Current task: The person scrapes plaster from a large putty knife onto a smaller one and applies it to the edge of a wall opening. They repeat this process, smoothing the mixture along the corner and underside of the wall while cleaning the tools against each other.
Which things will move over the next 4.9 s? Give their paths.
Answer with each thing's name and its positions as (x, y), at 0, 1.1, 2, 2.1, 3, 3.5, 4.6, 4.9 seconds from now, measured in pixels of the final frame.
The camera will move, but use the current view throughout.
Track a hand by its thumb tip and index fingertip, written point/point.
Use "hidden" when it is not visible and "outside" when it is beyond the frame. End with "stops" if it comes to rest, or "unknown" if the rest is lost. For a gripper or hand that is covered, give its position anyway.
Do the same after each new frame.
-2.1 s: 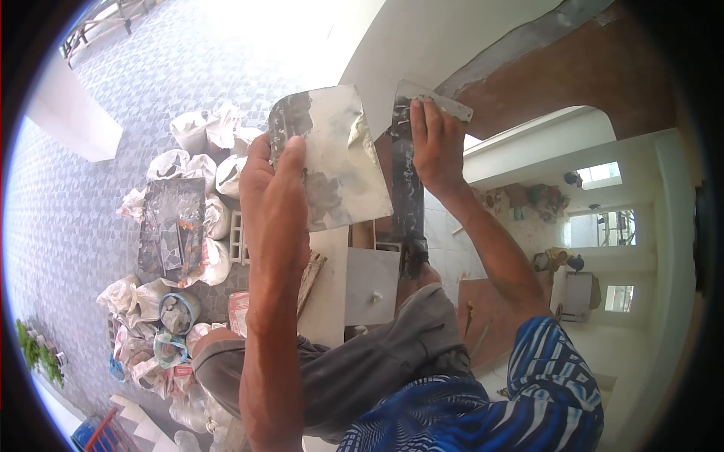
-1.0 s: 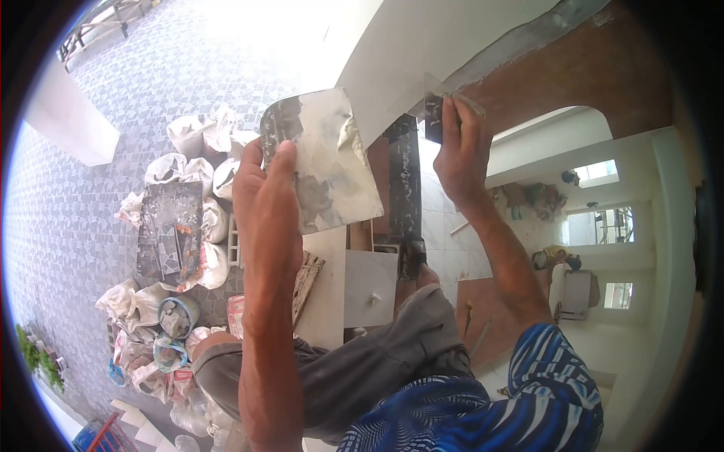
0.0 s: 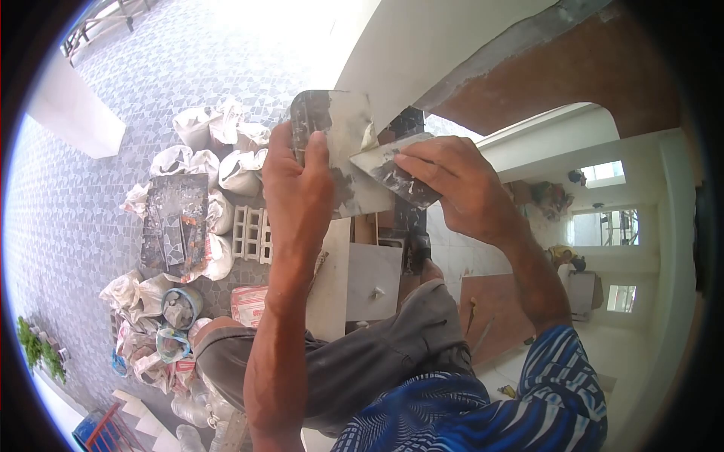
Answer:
large metal putty knife: (339, 153) (307, 176) (320, 174) (321, 175) (319, 163) (319, 152) (335, 147) (357, 140)
small metal putty knife: (398, 167) (429, 109) (418, 123) (412, 130) (400, 139) (518, 64) (590, 42) (449, 111)
left hand: (317, 134)/(314, 126) (285, 154)/(282, 144) (301, 151)/(298, 140) (301, 151)/(298, 141) (292, 143)/(296, 137) (292, 133)/(280, 126) (305, 129)/(314, 119) (328, 119)/(337, 111)
right hand: (441, 183)/(404, 162) (426, 128)/(419, 103) (417, 133)/(410, 113) (414, 145)/(406, 123) (408, 147)/(400, 122) (532, 101)/(525, 55) (603, 77)/(586, 35) (503, 135)/(472, 105)

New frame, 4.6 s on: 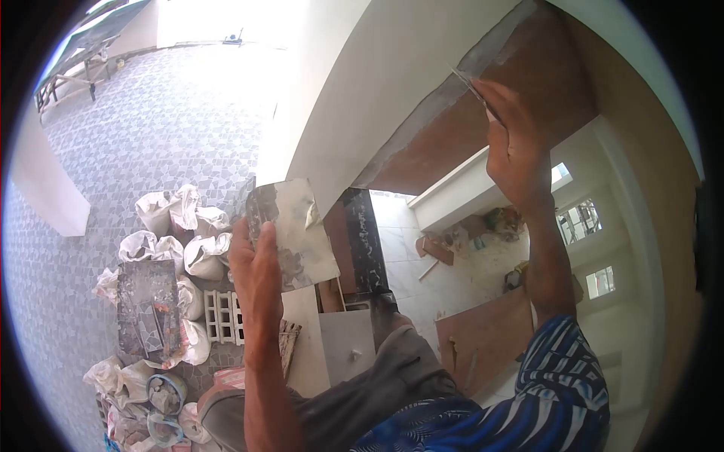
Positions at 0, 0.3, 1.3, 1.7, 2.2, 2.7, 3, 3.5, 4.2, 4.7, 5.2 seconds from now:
large metal putty knife: (292, 234) (308, 226) (302, 232) (302, 232) (298, 231) (302, 232) (299, 231) (299, 229) (320, 229) (321, 226) (315, 226)
small metal putty knife: (477, 95) (372, 192) (488, 68) (467, 57) (422, 117) (488, 29) (458, 65) (395, 144) (357, 248) (403, 213) (523, 49)
left hand: (267, 223)/(272, 213) (283, 213)/(289, 204) (277, 222)/(278, 211) (278, 223)/(277, 209) (274, 222)/(270, 209) (277, 222)/(271, 208) (277, 221)/(272, 207) (277, 219)/(273, 207) (300, 227)/(308, 219) (296, 215)/(299, 206) (293, 218)/(283, 209)
right hand: (493, 120)/(473, 91) (417, 199)/(387, 183) (507, 90)/(495, 67) (492, 83)/(475, 48) (419, 133)/(413, 107) (501, 57)/(496, 21) (465, 85)/(451, 51) (395, 157)/(389, 134) (382, 264)/(355, 246) (434, 231)/(405, 200) (526, 77)/(522, 48)

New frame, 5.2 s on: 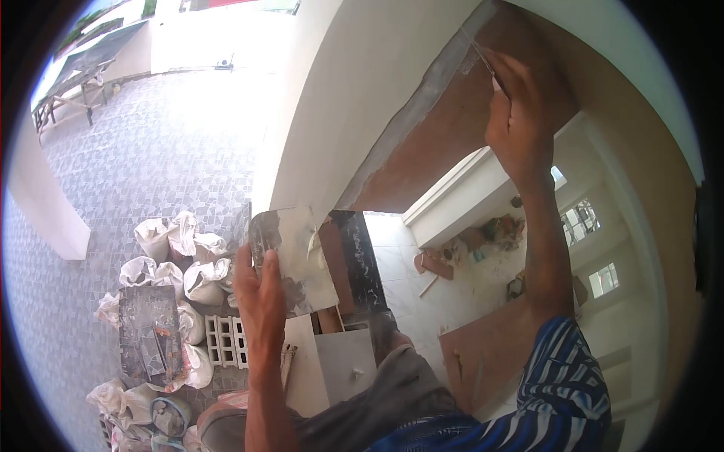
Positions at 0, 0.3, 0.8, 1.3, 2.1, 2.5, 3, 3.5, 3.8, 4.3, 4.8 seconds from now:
large metal putty knife: (292, 260) (291, 261) (288, 260) (283, 259) (281, 260) (281, 259) (293, 256) (275, 252) (283, 253) stops
small metal putty knife: (484, 62) (480, 17) (467, 10) (444, 68) (365, 183) (341, 234) (346, 258) (403, 183) (479, 9) (435, 49) (442, 31)
left hand: (269, 254)/(263, 244) (268, 254)/(259, 244) (264, 254)/(261, 246) (259, 253)/(254, 245) (256, 254)/(244, 245) (256, 253)/(259, 247) (268, 251)/(274, 242) (249, 246)/(256, 236) (258, 248)/(262, 234) (251, 248)/(255, 233) (255, 249)/(260, 236)
right hand: (490, 92)/(483, 62) (499, 45)/(486, 8) (485, 38)/outside (450, 95)/(436, 56) (363, 195)/(358, 174) (349, 243)/(338, 226) (362, 270)/(335, 244) (432, 206)/(409, 174) (495, 41)/(480, 2) (468, 66)/(442, 33) (462, 57)/(447, 24)

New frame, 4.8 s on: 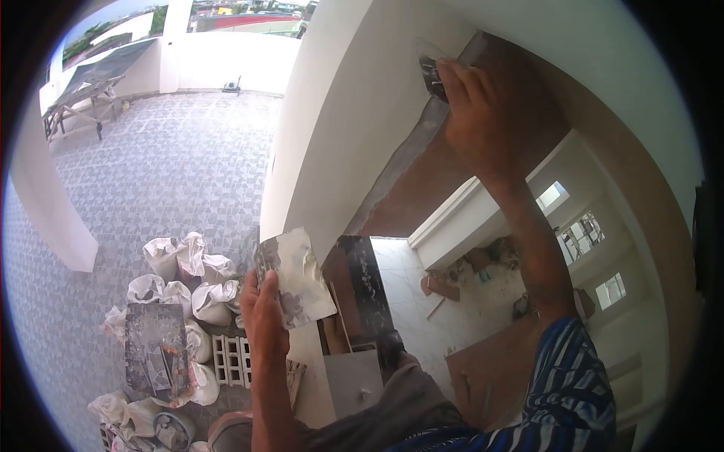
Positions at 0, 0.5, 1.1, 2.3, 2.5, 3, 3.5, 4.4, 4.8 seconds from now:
large metal putty knife: (295, 278) (296, 283) (292, 282) (285, 283) (288, 284) (280, 288) (303, 293) (300, 300) (359, 334)
small metal putty knife: (436, 72) (435, 84) (382, 172) (357, 214) (349, 230) (327, 283) (360, 291) (347, 343) (360, 323)
left hand: (271, 274)/(275, 262) (273, 277)/(276, 265) (268, 276)/(273, 264) (261, 277)/(258, 267) (262, 277)/(257, 267) (254, 284)/(251, 270) (281, 284)/(282, 278) (281, 291)/(256, 294) (352, 337)/(317, 328)
right hand: (454, 96)/(440, 66) (455, 114)/(441, 79) (384, 187)/(380, 169) (357, 228)/(351, 209) (348, 242)/(343, 224) (342, 291)/(336, 278) (366, 307)/(352, 285) (361, 347)/(346, 338) (373, 321)/(364, 321)

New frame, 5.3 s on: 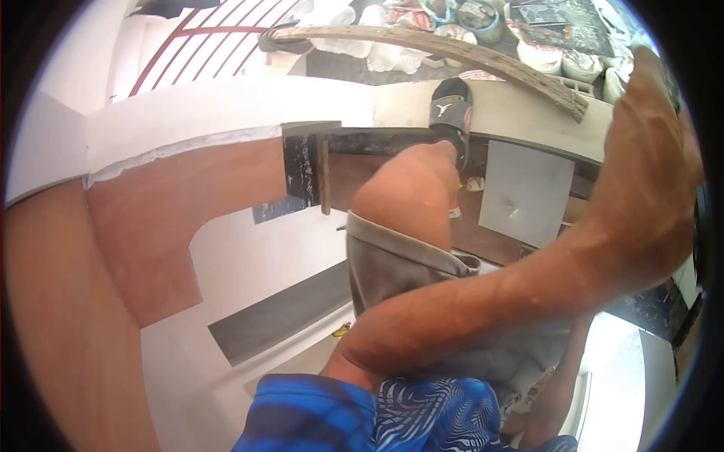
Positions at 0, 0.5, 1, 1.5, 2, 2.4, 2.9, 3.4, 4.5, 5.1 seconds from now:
large metal putty knife: (683, 147) (678, 222) (660, 283) (645, 303) (633, 300) (634, 294) (651, 300) (663, 352) (365, 316) (421, 274)
small metal putty knife: hidden hidden hidden hidden hidden hidden hidden (585, 315) (639, 247) (605, 191)
left hand: (653, 144)/(639, 101) (660, 191)/(652, 154) (657, 243)/(655, 222) (642, 276)/(641, 253) (630, 275)/(630, 257) (629, 275)/(627, 252) (641, 284)/(637, 261) (650, 343)/(650, 317) (348, 317)/(351, 306) (402, 270)/(407, 261)
right hand: (583, 270)/(592, 260) (605, 273)/(604, 267) (580, 320)/(583, 311) (558, 327)/(553, 317) (537, 332)/(542, 323) (536, 330)/(540, 321) (539, 331)/(544, 322) (572, 327)/(577, 317) (639, 250)/(643, 235) (613, 194)/(612, 185)

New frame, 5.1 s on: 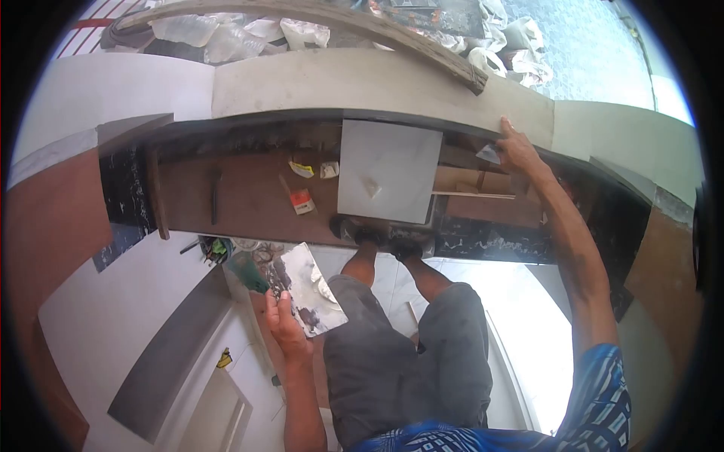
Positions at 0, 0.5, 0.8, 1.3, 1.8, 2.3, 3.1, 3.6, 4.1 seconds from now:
large metal putty knife: (307, 290) (258, 266) (272, 283) (175, 276) (159, 282) (129, 310) (170, 245) (215, 240) (222, 229)
small metal putty knife: (491, 153) (499, 146) (453, 65) (101, 175) (118, 208) (71, 314) hidden hidden hidden
left hand: (282, 294)/(282, 280) (238, 269)/(241, 254) (246, 288)/(249, 270) (161, 294)/(162, 271) (152, 306)/(154, 289) (117, 336)/(123, 307) (159, 285)/(166, 262) (192, 270)/(192, 245) (199, 259)/(197, 237)
right hand: (502, 154)/(498, 146) (502, 140)/(500, 134) (467, 59)/(450, 40) (81, 139)/(87, 154) (112, 173)/(101, 204) (72, 298)/(71, 332) unknown

